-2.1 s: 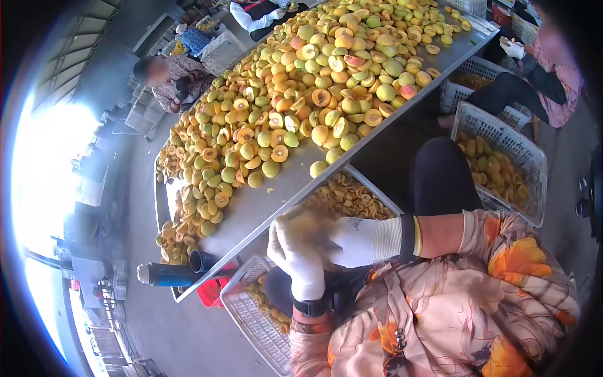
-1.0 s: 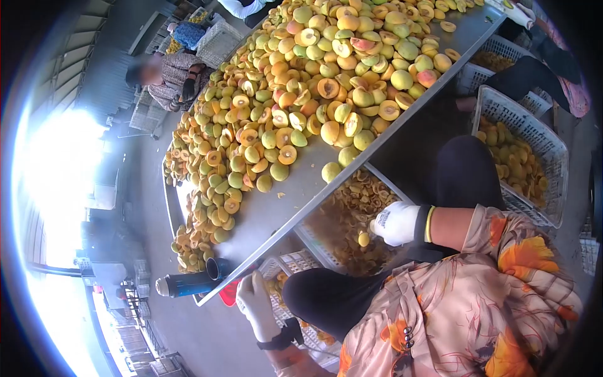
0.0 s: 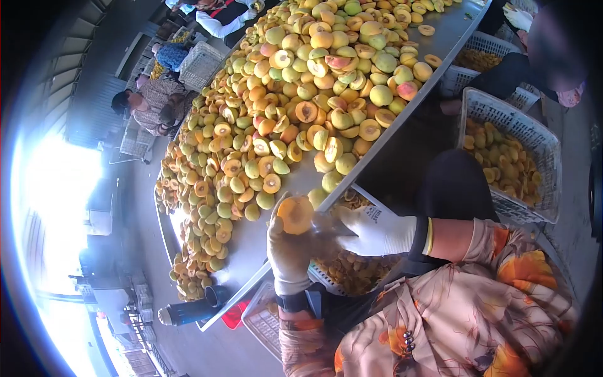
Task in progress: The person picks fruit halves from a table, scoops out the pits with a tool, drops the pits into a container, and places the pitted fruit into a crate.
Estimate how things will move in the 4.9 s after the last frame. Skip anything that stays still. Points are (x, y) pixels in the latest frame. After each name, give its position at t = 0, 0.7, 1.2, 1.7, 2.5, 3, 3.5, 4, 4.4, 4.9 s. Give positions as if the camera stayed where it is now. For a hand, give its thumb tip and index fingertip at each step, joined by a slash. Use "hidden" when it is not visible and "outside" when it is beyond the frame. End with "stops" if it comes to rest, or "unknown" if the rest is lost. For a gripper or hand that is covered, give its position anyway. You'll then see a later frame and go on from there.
metal pitting tool: (330, 226) (326, 300) (328, 298) (315, 311) (363, 259) (359, 227) (321, 285) (323, 303) (322, 299) (322, 295)
orange peach half: (295, 215) (299, 295) (303, 291) (281, 284) hidden hidden hidden hidden hidden hidden
yellow peach half: (324, 161) (324, 161) (324, 161) (324, 161) (336, 148) (314, 172) (294, 273) (290, 301) (293, 289) (299, 280)
left hand: (273, 218)/(287, 196) (274, 303)/(281, 276) (275, 298)/(288, 267) (249, 283)/(272, 260) (340, 147)/(317, 152) (317, 169)/(312, 160) (271, 275)/(283, 252) (263, 305)/(276, 285) (260, 294)/(279, 271) (267, 278)/(293, 259)
right hand: (343, 238)/(342, 226) (326, 311)/(319, 296) (335, 317)/(331, 312) (356, 331)/(360, 328) (377, 259)/(374, 257) (376, 237)/(372, 230) (320, 294)/(323, 280) (325, 319)/(315, 302) (333, 320)/(317, 305) (334, 318)/(330, 315)

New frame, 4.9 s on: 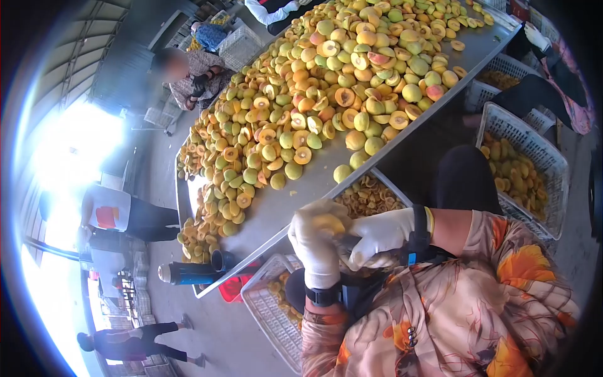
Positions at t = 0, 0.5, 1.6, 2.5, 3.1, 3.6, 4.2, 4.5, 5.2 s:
metal pitting tool: (346, 243) (362, 240) (350, 229) (352, 249) (342, 247) (347, 241) (346, 243) (332, 252) (373, 230)
green-yellow peach half: (293, 170) (293, 170) (326, 221) (328, 242) (321, 233) (325, 227) (328, 227) (313, 243) hidden
left hand: (301, 212)/(325, 203) (265, 258)/(256, 254) (327, 217)/(322, 201) (310, 233)/(330, 224) (290, 229)/(309, 219) (297, 222)/(317, 213) (302, 218)/(326, 215) (284, 232)/(311, 224) (287, 174)/(274, 167)
right hand: (354, 267)/(350, 266) (377, 243)/(374, 237) (349, 235)/(351, 225) (356, 258)/(351, 252) (343, 259)/(332, 256) (349, 254)/(337, 250) (355, 261)/(358, 259) (360, 270)/(366, 268) (382, 231)/(383, 229)

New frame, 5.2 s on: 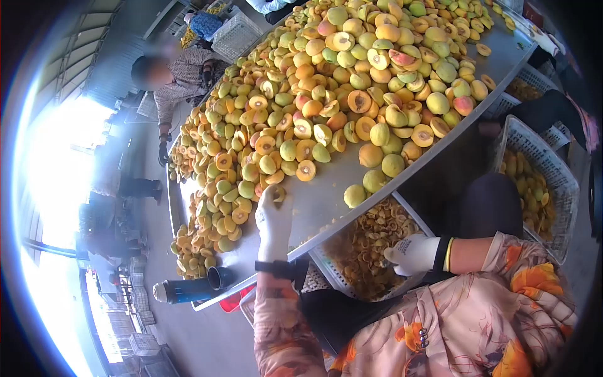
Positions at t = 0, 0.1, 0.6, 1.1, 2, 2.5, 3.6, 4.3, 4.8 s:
metal pitting tool: (387, 263) (385, 263) (369, 228) (363, 297) (378, 291) (385, 269) (366, 326) (379, 301) (382, 276)
yellow peach half: hidden hidden (306, 200) (338, 291) (283, 317) hidden hidden hidden hidden
orange-fleshed peach half: (305, 171) (305, 171) (305, 171) (305, 171) (305, 171) (326, 178) (336, 318) (286, 310) hidden
left hand: (291, 197)/(275, 187) (309, 176)/(292, 163) (310, 197)/(307, 193) (317, 289)/(333, 266) (279, 307)/(275, 300) (328, 182)/(310, 174) (316, 330)/(329, 307) (271, 307)/(283, 297) (278, 205)/(261, 199)
right hand: (398, 266)/(397, 260) (391, 265)/(395, 260) (374, 248)/(377, 231) (358, 305)/(355, 290) (396, 299)/(390, 291) (399, 271)/(396, 265) (363, 337)/(354, 331) (394, 311)/(389, 303) (391, 281)/(388, 273)

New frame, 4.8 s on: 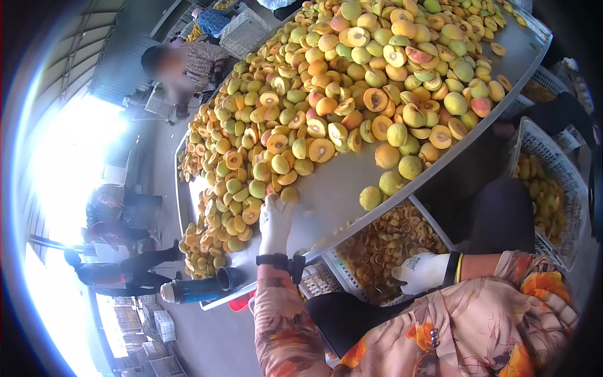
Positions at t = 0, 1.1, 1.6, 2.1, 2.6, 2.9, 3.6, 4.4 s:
metal pitting tool: (396, 281) (382, 324) (374, 341) (378, 337) (367, 333) (356, 334) (391, 271) (378, 259)
small yellow-green peach half: (289, 196) (351, 308) (344, 320) (356, 303) (349, 303) (327, 296) hidden hidden
left hand: (291, 206)/(273, 200) (337, 332)/(349, 302) (316, 347)/(341, 317) (335, 328)/(357, 296) (328, 315)/(346, 297) (305, 301)/(323, 287) (275, 147)/(254, 135) (292, 209)/(281, 198)
right hand: (406, 286)/(402, 278) (381, 335)/(381, 318) (371, 360)/(362, 343) (389, 361)/(387, 355) (383, 352)/(388, 347) (384, 357)/(388, 351) (400, 275)/(400, 268) (395, 265)/(393, 253)

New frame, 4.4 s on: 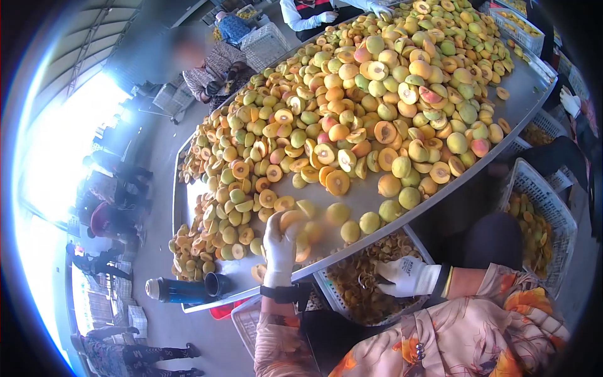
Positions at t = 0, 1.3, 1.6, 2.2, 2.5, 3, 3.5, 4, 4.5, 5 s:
metal pitting tool: (372, 280) (375, 328) (360, 325) (362, 322) (368, 312) (368, 321) (393, 285) (389, 270) (374, 304) (375, 316)
yellow-orange peach half: (293, 222) (342, 321) (339, 325) (342, 315) (347, 300) (328, 296) hidden hidden hidden hidden
blushed yellow peach half: (337, 214) (337, 214) (337, 214) (337, 214) (337, 214) (337, 214) (337, 214) (323, 220) (339, 299) (334, 310)
left hand: (297, 224)/(287, 212) (326, 315)/(339, 298) (316, 325)/(327, 303) (324, 311)/(333, 294) (333, 294)/(341, 276) (318, 287)/(322, 278) (321, 237)/(308, 221) (320, 217)/(324, 208) (318, 304)/(335, 274) (317, 318)/(333, 291)
right hand: (388, 286)/(387, 276) (373, 340)/(379, 324) (358, 332)/(363, 322) (359, 337)/(353, 322) (367, 335)/(359, 321) (387, 346)/(390, 340) (404, 297)/(400, 292) (395, 283)/(395, 269) (372, 321)/(371, 301) (369, 334)/(366, 315)

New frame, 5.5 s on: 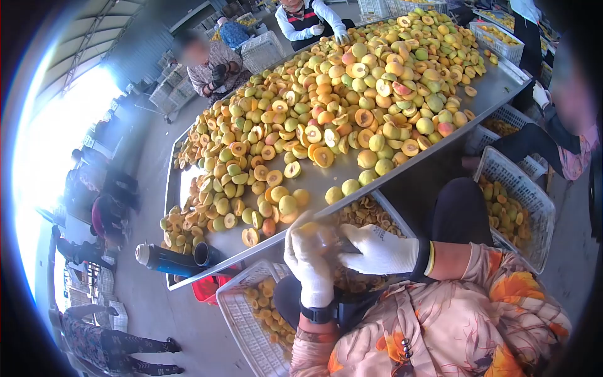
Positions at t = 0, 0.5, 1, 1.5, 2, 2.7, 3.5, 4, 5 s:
metal pitting tool: (340, 243) (343, 244) (345, 246) (352, 250) (375, 247) (373, 237) (352, 261) (352, 256) (356, 251)
blushed yellow peach half: (312, 233) (318, 234) (328, 221) (299, 240) hidden hidden hidden hidden hidden
yellow peach half: hidden hidden hidden hidden hidden (298, 185) (331, 245) (335, 238) (345, 232)
left hand: (291, 230)/(306, 214) (302, 231)/(310, 216) (309, 215)/(325, 205) (286, 228)/(302, 223) (280, 178)/(269, 174) (302, 181)/(299, 173) (307, 248)/(316, 224) (320, 231)/(326, 216) (327, 221)/(339, 214)
right hand: (340, 258)/(336, 237) (343, 258)/(335, 238) (340, 263)/(334, 249) (375, 270)/(374, 269) (387, 249)/(386, 248) (379, 242)/(378, 236) (348, 270)/(346, 253) (352, 273)/(348, 258) (362, 268)/(363, 265)

